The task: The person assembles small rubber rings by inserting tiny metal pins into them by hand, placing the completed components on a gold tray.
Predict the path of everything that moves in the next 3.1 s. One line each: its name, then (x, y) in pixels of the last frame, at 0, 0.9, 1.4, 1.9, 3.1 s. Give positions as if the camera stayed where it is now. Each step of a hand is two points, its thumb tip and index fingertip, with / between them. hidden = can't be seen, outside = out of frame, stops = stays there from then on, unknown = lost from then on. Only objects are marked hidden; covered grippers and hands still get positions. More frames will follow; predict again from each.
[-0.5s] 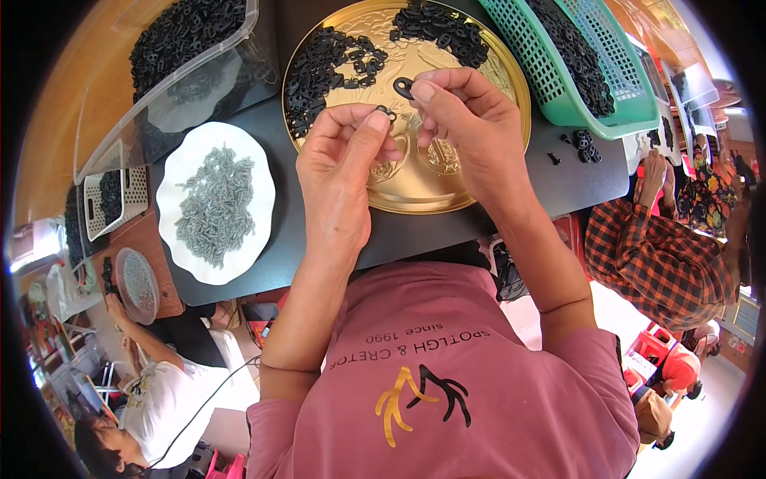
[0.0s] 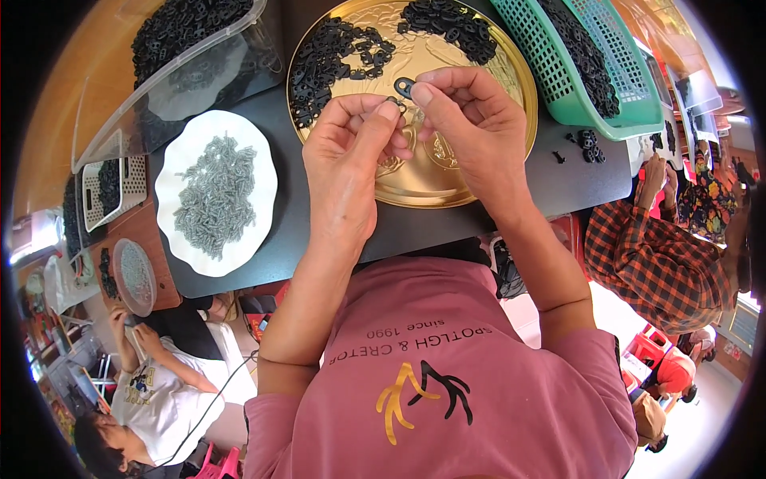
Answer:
black oval rubber ring: (406, 87) (393, 97) (405, 124) (400, 133) (436, 116)
small black buckle piece with pin: (396, 107) (394, 109) (407, 135) (404, 144) hidden
left hand: (388, 106)/(388, 103) (384, 109)/(385, 106) (412, 144)/(404, 105) (422, 156)/(409, 122) (416, 161)/(406, 119)
right hand: (424, 92)/(421, 85) (411, 104)/(407, 95) (426, 113)/(411, 94) (419, 125)/(416, 144) (467, 114)/(461, 123)

